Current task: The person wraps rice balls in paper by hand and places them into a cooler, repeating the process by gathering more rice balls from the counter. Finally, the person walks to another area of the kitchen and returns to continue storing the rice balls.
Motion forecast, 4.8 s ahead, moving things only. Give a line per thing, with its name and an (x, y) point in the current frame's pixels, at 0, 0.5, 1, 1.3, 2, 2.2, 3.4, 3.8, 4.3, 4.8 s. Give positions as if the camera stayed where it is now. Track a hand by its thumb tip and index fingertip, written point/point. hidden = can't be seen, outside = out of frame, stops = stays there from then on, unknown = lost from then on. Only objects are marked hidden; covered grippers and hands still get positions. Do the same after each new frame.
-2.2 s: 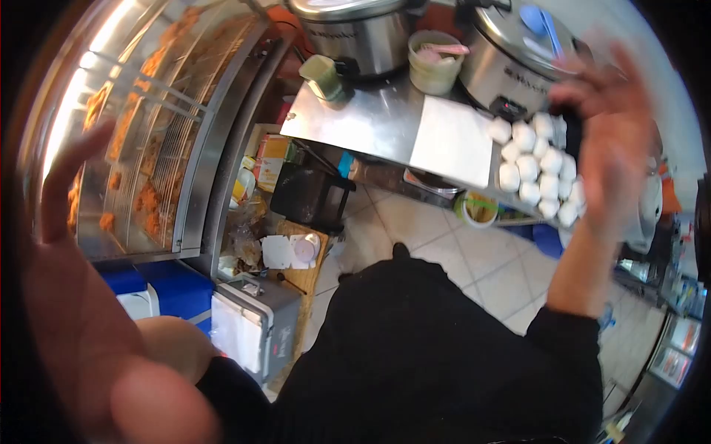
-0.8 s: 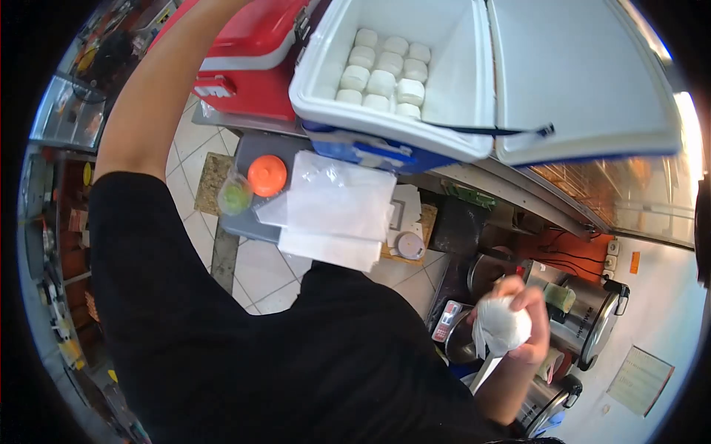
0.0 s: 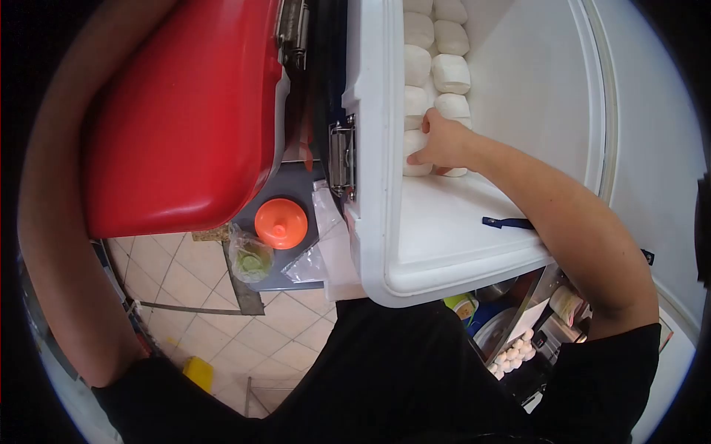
paper-wrapped rice ball: (451, 164) (491, 163) stops
paper-wrapped rice ball: hidden hidden hidden hidden hidden hidden (490, 407) (490, 405) (505, 397) (516, 388)
paper-wrapped rice ball: hidden hidden hidden hidden hidden hidden (486, 412) (490, 407) (504, 400) (512, 394)
paper-wrapped rice ball: hidden hidden hidden hidden hidden hidden (529, 354) (524, 377) (496, 406) (508, 398)
right hand: (409, 163)/(428, 132) (570, 176)/(567, 171) (437, 354)/(440, 347) (442, 364)/(440, 362) (506, 368)/(505, 372) (504, 363)/(503, 367) (486, 417)/(489, 405) (491, 411)/(493, 402) (505, 403)/(508, 394) (511, 397)/(517, 389)

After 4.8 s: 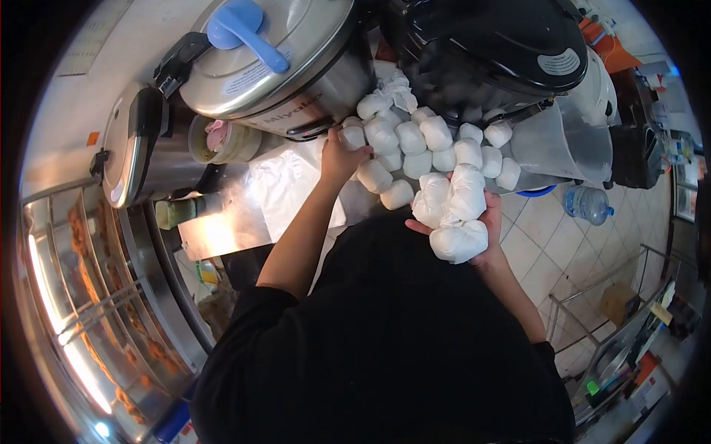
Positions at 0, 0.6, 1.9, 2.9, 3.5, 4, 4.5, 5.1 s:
paper-wrapped rice ball: (431, 200) (423, 198) (346, 400) (240, 411) (257, 405) (258, 410) (263, 411) (252, 420)
paper-wrapped rice ball: (465, 193) (460, 193) (336, 383) (235, 400) (256, 405) (258, 411) (265, 413) (243, 423)
paper-wrapped rice ball: (458, 241) (448, 240) (367, 401) (246, 416) (267, 420) (269, 425) (275, 427) (253, 433)
paper-wrapped rice ball: (352, 135) (379, 124) outside (192, 428) (191, 382) (199, 381) stops
left hand: (372, 151)/(341, 126) (400, 131)/(372, 124) outside/(349, 429) (189, 428)/(188, 424) (185, 381)/(188, 378) (194, 378)/(197, 377) (196, 376)/(200, 375) (248, 439)/(226, 432)
right hand: (488, 186)/(447, 172) (478, 188)/(437, 172) (322, 399)/(326, 395) (222, 406)/(231, 402) (246, 408)/(249, 397) (248, 415)/(250, 401) (254, 417)/(257, 401) (234, 428)/(242, 416)

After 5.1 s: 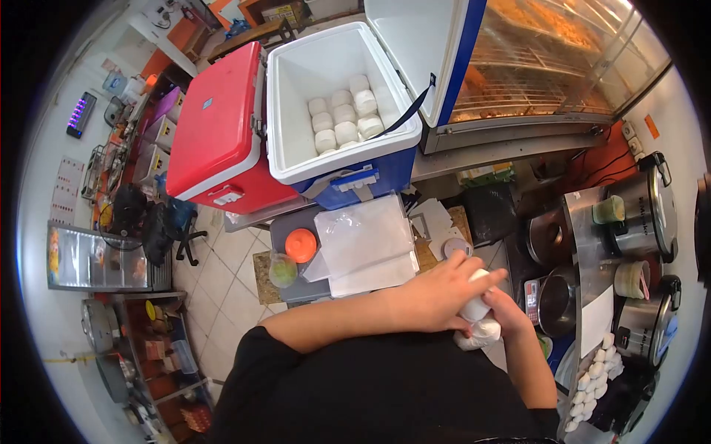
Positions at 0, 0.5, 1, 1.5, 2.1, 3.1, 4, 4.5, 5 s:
paper-wrapped rice ball: (466, 310) (466, 297) (457, 304) (456, 307) (448, 291) (377, 137) (366, 135) (366, 135) hidden
paper-wrapped rice ball: (477, 297) (327, 85) (374, 122) stops
paper-wrapped rice ball: (479, 333) (479, 333) (456, 338) (456, 342) (466, 334) (460, 341) (483, 315) (379, 224) (377, 152)
left hand: (466, 325)/(502, 277) (345, 119)/(335, 68) (375, 135)/(374, 107) (367, 131)/(375, 109) (445, 322)/(467, 281) (388, 152)/(371, 131) (426, 233)/(432, 208) (389, 233)/(387, 205) (376, 150)/(388, 127)
right hand: (492, 290)/(463, 279) (495, 302)/(470, 278) (499, 316)/(477, 293) (502, 317)/(480, 295) (494, 296)/(470, 258) (502, 321)/(474, 314) (509, 303)/(492, 303) (467, 256)/(427, 254) (476, 381)/(470, 378)

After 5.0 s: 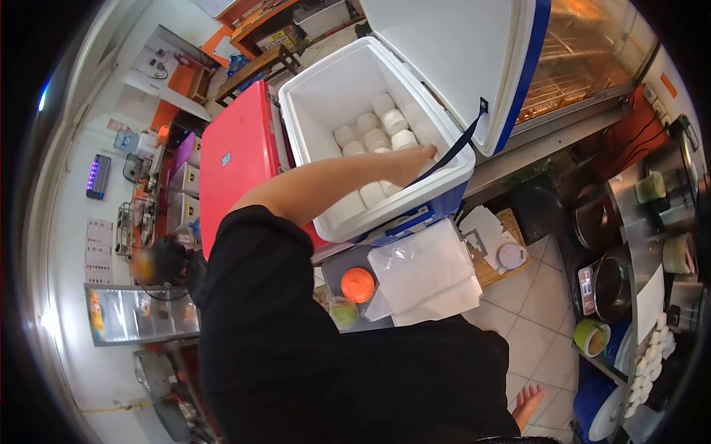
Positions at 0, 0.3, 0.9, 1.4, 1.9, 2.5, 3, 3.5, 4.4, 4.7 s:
paper-wrapped rice ball: (427, 187) (417, 157) hidden hidden hidden hidden hidden hidden hidden hidden
paper-wrapped rice ball: hidden hidden hidden (654, 357) (654, 357) (658, 365) (644, 418) hidden (640, 422) (644, 415)
paper-wrapped rice ball: hidden hidden hidden hidden (655, 371) (655, 371) (655, 371) (657, 369) hidden (634, 420)
left hand: (422, 180)/(429, 152) (431, 186)/(446, 177) (411, 171)/(422, 158) (602, 303)/(603, 286) (644, 368)/(648, 369) (653, 373)/(659, 365) (655, 395)/(654, 392) (651, 395)/(658, 386) unknown
right hand: (543, 388)/(537, 385) (489, 417)/(480, 418) (546, 377)/(537, 376) (522, 409)/(516, 411) (601, 413)/(598, 406) (644, 406)/(642, 401) unknown

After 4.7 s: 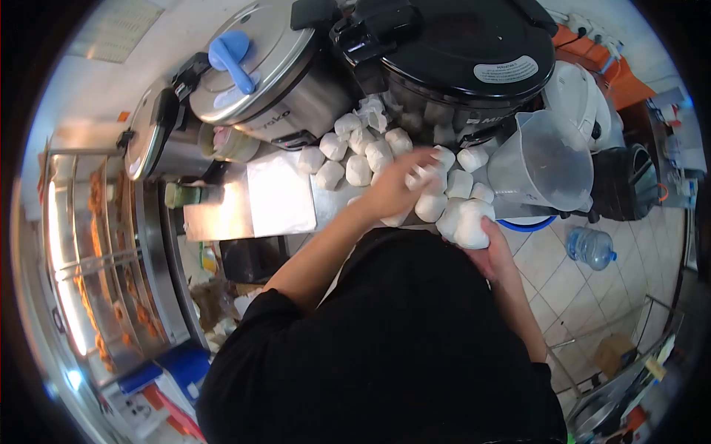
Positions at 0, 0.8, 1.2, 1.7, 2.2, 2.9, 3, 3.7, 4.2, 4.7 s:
paper-wrapped rice ball: (452, 222) hidden hidden (391, 224) (408, 231) (393, 224) (394, 224) (386, 281) (309, 370) (273, 413)
paper-wrapped rice ball: (474, 224) (428, 221) (428, 229) (427, 238) (437, 247) (429, 237) (431, 235) (418, 254) (319, 333) (274, 388)
paper-wrapped rice ball: hidden (382, 156) (384, 259) (397, 269) (404, 273) (395, 269) (400, 267) (419, 300) (334, 374) (278, 411)
paper-wrapped rice ball: hidden hidden (350, 170) (350, 170) (355, 186) (364, 210) (366, 213) (376, 235) (305, 425) (282, 442)
left hand: (433, 193)/(436, 154) (382, 173)/(381, 139) (357, 264)/(371, 234) (356, 188)/(358, 158) (350, 200)/(367, 173) (365, 227)/(372, 200) (367, 229)/(372, 199) (376, 249)/(382, 219) (314, 419)/(302, 394) (289, 443)/(284, 422)
right hand: (480, 219)/(464, 202) (442, 219)/(420, 200) (432, 222)/(406, 208) (439, 230)/(414, 214) (453, 244)/(430, 221) (441, 231)/(421, 203) (443, 230)/(421, 203) (417, 256)/(388, 253) (296, 361)/(294, 357) (252, 404)/(262, 406)

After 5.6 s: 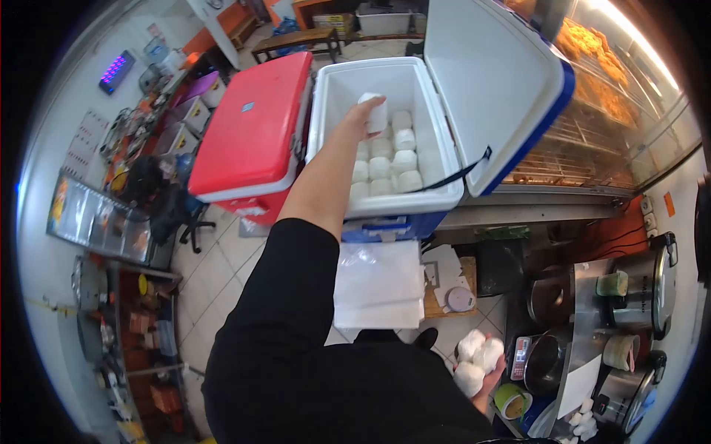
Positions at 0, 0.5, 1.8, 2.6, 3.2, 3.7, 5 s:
paper-wrapped rice ball: (471, 345) (458, 351) (460, 354) (460, 352) (469, 330) (479, 304) (459, 311)
paper-wrapped rice ball: (488, 354) (473, 362) (475, 367) (474, 364) (497, 327) (503, 305) (476, 337)
paper-wrapped rice ball: (469, 379) (451, 385) (448, 388) (448, 386) (481, 351) (449, 249) (376, 159)
paper-wrapped rice ball: (373, 113) (387, 120) (383, 126) stops
left hand: (383, 97)/(374, 104) (392, 114)/(377, 122) (389, 126)/(372, 126) (381, 121)/(368, 121) (466, 361)/(491, 335) (447, 285)/(462, 233) (431, 308)/(449, 261)
right hand: (506, 356)/(488, 334) (492, 365)/(479, 345) (492, 372)/(481, 351) (492, 367)/(480, 348) (514, 326)/(488, 315) (524, 303)/(500, 287) (486, 354)/(475, 319)

